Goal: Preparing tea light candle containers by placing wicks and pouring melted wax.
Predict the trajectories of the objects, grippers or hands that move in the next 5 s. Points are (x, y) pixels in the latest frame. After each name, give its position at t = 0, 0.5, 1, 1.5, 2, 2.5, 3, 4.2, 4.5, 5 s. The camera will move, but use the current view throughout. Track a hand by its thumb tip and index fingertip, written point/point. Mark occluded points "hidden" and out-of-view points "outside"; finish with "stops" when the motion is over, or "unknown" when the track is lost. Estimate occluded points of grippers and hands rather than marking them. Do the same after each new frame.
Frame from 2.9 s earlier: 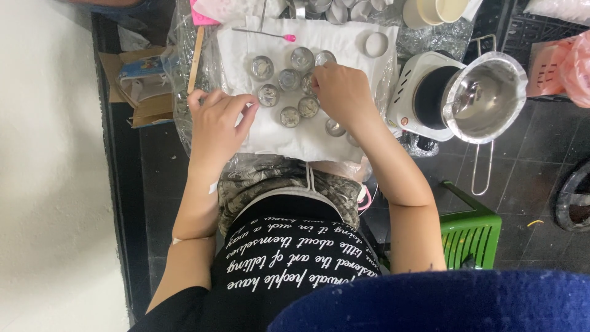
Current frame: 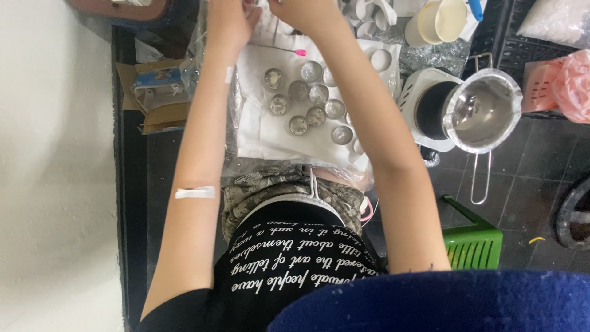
small white wick with metal tab: hidden (333, 75) (347, 101) (357, 97) (353, 99) (354, 101) (352, 100) hidden hidden hidden
small white wick with metal tab: hidden hidden hidden hidden hidden hidden hidden hidden (312, 39) (325, 73)
left hand: (258, 11)/(249, 3) (325, 80)/(326, 75) (337, 102)/(337, 103) (298, 91)/(297, 86) (283, 87)/(281, 83) (275, 84)/(273, 81) (273, 86)/(272, 82) outside (291, 36)/(295, 30) (314, 80)/(316, 76)

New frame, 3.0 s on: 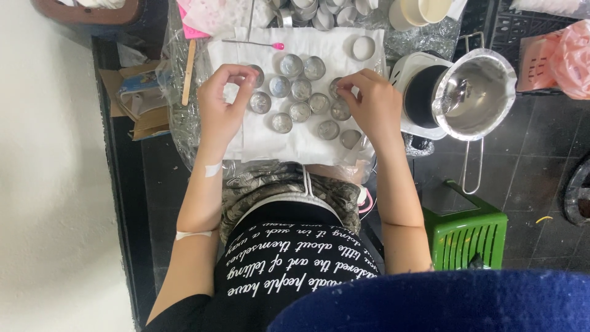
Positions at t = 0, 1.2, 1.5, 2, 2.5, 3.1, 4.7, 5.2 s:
small white wick with metal tab: hidden hidden (287, 26) (304, 61) (313, 95) (316, 99) (320, 103) (320, 103)
left hand: (253, 78)/(251, 75) outside (267, 25)/(270, 18) (293, 70)/(294, 65) (276, 81)/(276, 50) (247, 80)/(241, 56) unknown
right hand: (338, 91)/(341, 86) (292, 35)/(289, 29) (297, 35)/(291, 19) (310, 61)/(310, 56) (313, 96)/(314, 89) (321, 98)/(322, 94) (311, 74)/(316, 67) (267, 26)/(258, 16)

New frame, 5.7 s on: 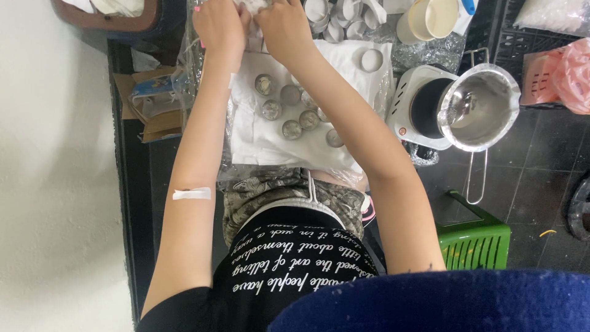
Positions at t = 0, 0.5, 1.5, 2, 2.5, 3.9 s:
small white wick with metal tab: hidden hidden (299, 56) (303, 72) (307, 76) (309, 74)
left hand: (245, 11)/(237, 11) (243, 10)/(236, 10) (293, 58)/(288, 51) (295, 75)/(296, 71) (293, 75)/(299, 72) (298, 77)/(300, 76)
right hand: (274, 27)/(268, 29) (271, 24)/(270, 26) (307, 65)/(304, 53) (332, 82)/(333, 59) (340, 103)/(343, 79) (347, 118)/(351, 96)

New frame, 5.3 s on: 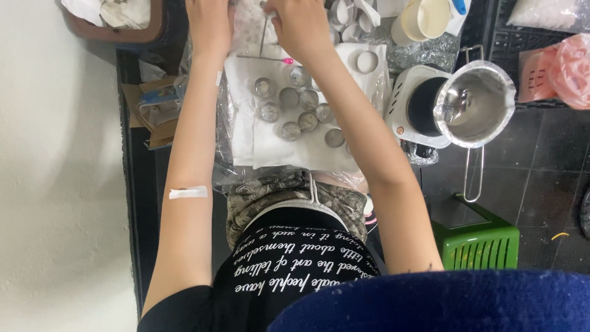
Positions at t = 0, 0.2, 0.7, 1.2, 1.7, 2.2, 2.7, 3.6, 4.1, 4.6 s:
small white wick with metal tab: hidden hidden (273, 46) (287, 85) (295, 86) (286, 90) (288, 92) stops
small white wick with metal tab: hidden hidden (269, 48) (282, 86) (265, 92) (263, 95) (263, 95) (301, 100) (305, 110) (310, 114)
right hand: (274, 17)/(270, 10) (270, 18)/(265, 10) (277, 49)/(278, 39) (291, 87)/(299, 82) (302, 86)/(300, 83) (295, 91)/(293, 92) (295, 92)/(293, 88) (304, 108)/(307, 96) (309, 118)/(315, 96) (317, 120)/(320, 102)

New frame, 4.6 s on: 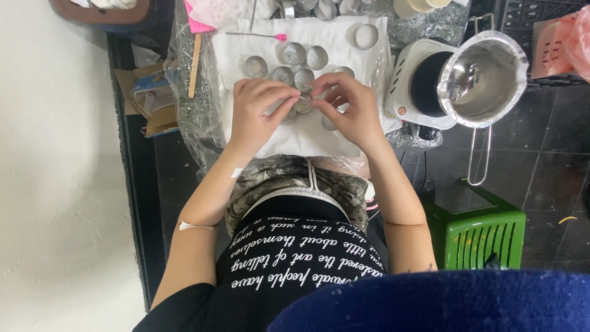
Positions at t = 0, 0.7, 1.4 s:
right hand: (314, 104)/(316, 84) (332, 101)/(337, 87) (332, 102)/(335, 88)

